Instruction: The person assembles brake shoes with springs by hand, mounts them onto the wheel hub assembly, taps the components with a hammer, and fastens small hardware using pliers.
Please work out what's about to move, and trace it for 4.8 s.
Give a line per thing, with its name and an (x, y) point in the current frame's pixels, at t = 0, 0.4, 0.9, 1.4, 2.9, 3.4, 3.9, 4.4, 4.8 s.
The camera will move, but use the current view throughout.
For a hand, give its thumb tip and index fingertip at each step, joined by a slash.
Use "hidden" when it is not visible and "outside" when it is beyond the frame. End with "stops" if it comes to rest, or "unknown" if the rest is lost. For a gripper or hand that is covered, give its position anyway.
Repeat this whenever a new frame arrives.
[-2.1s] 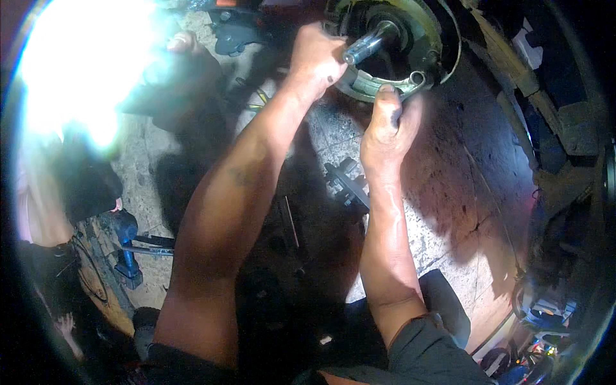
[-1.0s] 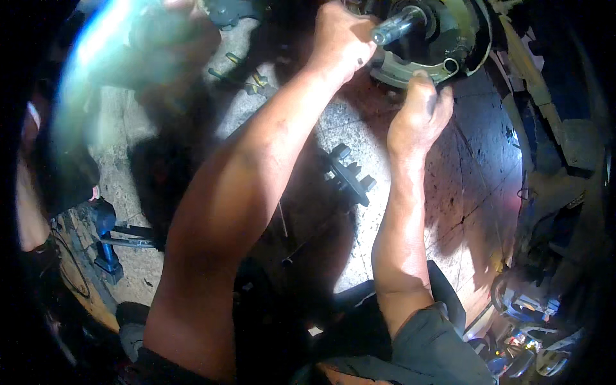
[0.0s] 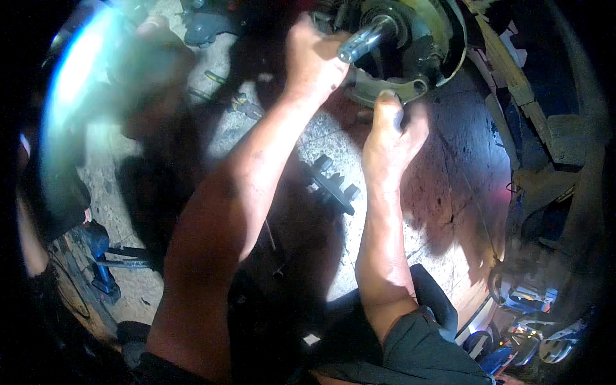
curved brake shoe: (369, 89) (358, 88) (355, 87) (357, 89) (363, 89) (367, 89) (359, 92) (363, 93) (367, 95)
left hand: (347, 34)/(334, 35) (346, 38)/(334, 34) (348, 41)/(331, 31) (348, 42)/(338, 31) (341, 40)/(331, 38) (345, 43)/(336, 38) (342, 41)/(330, 34) (347, 42)/(334, 34) (348, 48)/(329, 35)
right hand: (383, 92)/(386, 91) (372, 100)/(379, 95) (372, 98)/(381, 87) (379, 96)/(383, 88) (384, 85)/(398, 93) (386, 66)/(463, 76) (378, 76)/(428, 71) (385, 73)/(438, 71) (400, 69)/(441, 66)

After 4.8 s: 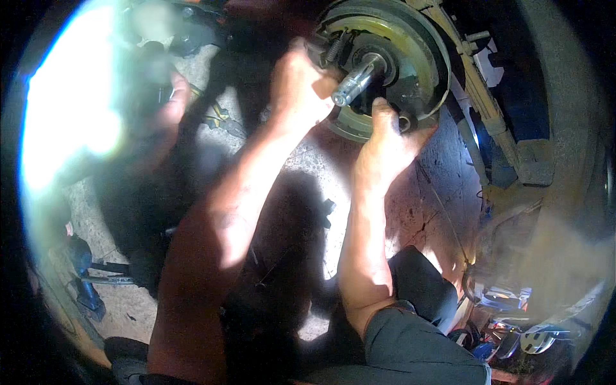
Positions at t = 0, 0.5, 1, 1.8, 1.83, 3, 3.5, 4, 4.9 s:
curved brake shoe: (350, 122) (354, 123) (350, 125) (361, 112) (362, 112) (343, 115) (351, 120) (353, 118) (347, 116)
left hand: (335, 74)/(318, 59) (340, 72)/(320, 59) (333, 74)/(313, 58) (345, 58)/(318, 43) (347, 59)/(319, 43) (333, 60)/(322, 43) (342, 72)/(314, 55) (344, 68)/(321, 53) (337, 67)/(321, 45)
right hand: (384, 102)/(422, 97) (387, 103)/(417, 102) (381, 103)/(413, 100) (386, 93)/(421, 84) (387, 94)/(423, 86) (380, 102)/(379, 95) (376, 107)/(383, 91) (381, 102)/(381, 94) (376, 97)/(408, 91)

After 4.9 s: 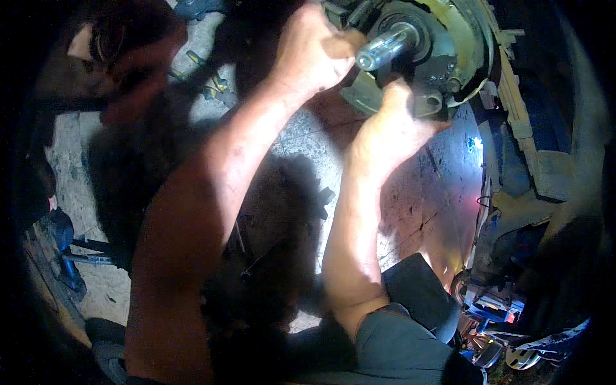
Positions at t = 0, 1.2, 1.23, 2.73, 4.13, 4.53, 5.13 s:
curved brake shoe: (364, 92) (359, 95) (359, 96) (349, 71) (364, 86) (359, 88) (367, 96)
left hand: (358, 37)/(342, 12) (354, 42)/(339, 23) (355, 40)/(341, 22) (244, 240)/(244, 223) (358, 39)/(325, 34) (352, 40)/(321, 23) (358, 43)/(326, 30)
right hand: (402, 73)/(436, 75) (395, 82)/(425, 79) (395, 82)/(424, 79) (396, 68)/(420, 68) (395, 77)/(415, 81) (391, 83)/(411, 87) (395, 89)/(413, 89)

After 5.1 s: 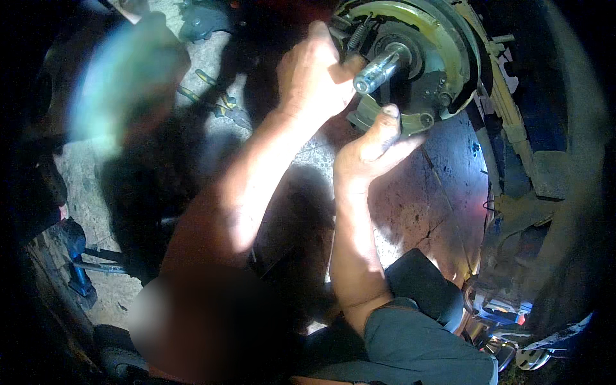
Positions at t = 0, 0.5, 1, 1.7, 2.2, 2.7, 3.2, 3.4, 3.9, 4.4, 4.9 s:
curved brake shoe: (365, 112) (355, 109) (357, 97) (347, 88) (338, 87) (334, 81) (345, 82) stops
left hand: (354, 61)/(324, 50) (347, 59)/(316, 48) (380, 155)/(387, 119) (413, 136)/(403, 109) (404, 133)/(400, 112) (395, 127)/(395, 114) (391, 127)/(391, 118) (394, 125)/(393, 116) (405, 127)/(396, 112) (394, 122)/(392, 115) (398, 114)/(397, 106)
right hand: (388, 105)/(408, 102) (381, 103)/(408, 98) (368, 112)/(402, 105) (356, 126)/(393, 117) (351, 121)/(392, 111) (427, 129)/(434, 110) (416, 133)/(422, 93) (417, 132)/(420, 94) (428, 123)/(429, 96) (423, 118)/(432, 97) (411, 119)/(425, 98)

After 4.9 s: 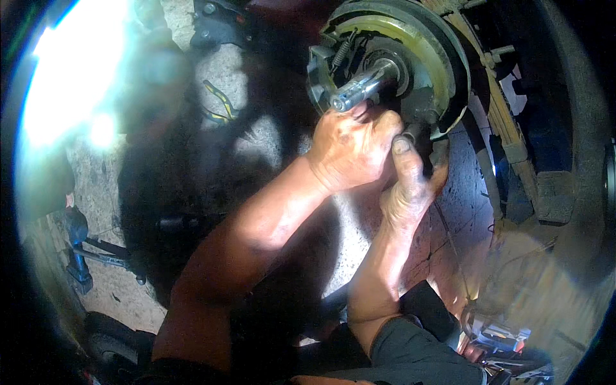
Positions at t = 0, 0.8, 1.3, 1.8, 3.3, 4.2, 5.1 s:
curved brake shoe: (324, 99) (344, 142) (328, 133) stops
ball-peen hammer: (111, 260) (111, 260) (111, 260) (86, 282) (300, 87) (353, 171) (351, 177)
left hand: (393, 135)/(390, 127) (171, 252)/(170, 240) (158, 288)/(142, 276) (124, 258)/(116, 239) (303, 108)/(294, 89) (347, 189)/(347, 175) (384, 182)/(384, 155)
right hand: (402, 140)/(420, 118) (426, 119)/(436, 117) (269, 196)/(265, 194) (334, 181)/(357, 173) (409, 126)/(446, 112) (466, 144)/(450, 129) (442, 131)/(439, 116)

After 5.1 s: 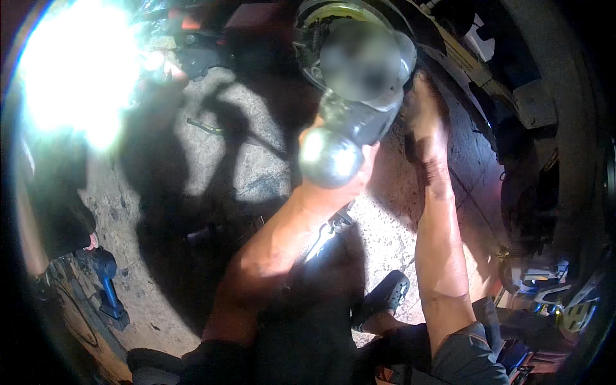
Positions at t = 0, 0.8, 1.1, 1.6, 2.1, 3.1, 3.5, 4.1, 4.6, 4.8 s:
ball-peen hammer: (348, 130) (339, 107) (345, 86) (243, 278) (201, 327) (188, 339) (188, 339) hidden hidden hidden
black metal plate with bolts: (342, 214) (342, 214) (342, 214) (342, 214) (317, 189) (378, 224) (376, 233) stops
long steel socket tube: (268, 237) (268, 237) (268, 237) (268, 237) (268, 237) (228, 234) (213, 284) hidden hidden hidden
small two-hole metal link plate: hidden hidden hidden hidden hidden hidden (277, 212) (307, 209) (338, 163) (363, 98)
left hand: (377, 127)/(369, 104) (364, 123)/(357, 106) (368, 110)/(363, 93) (229, 272)/(225, 262) (205, 328)/(191, 316) (246, 258)/(227, 246) (215, 288)/(201, 272) (299, 215)/(300, 208) (329, 164)/(330, 153) (357, 102)/(359, 98)
right hand: (416, 80)/(412, 71) (416, 75)/(407, 67) (406, 89)/(404, 81) (378, 167)/(379, 169) (328, 206)/(333, 184) (375, 222)/(388, 214) (274, 227)/(275, 212) (315, 191)/(313, 189) (358, 163)/(358, 150) (405, 120)/(406, 114)

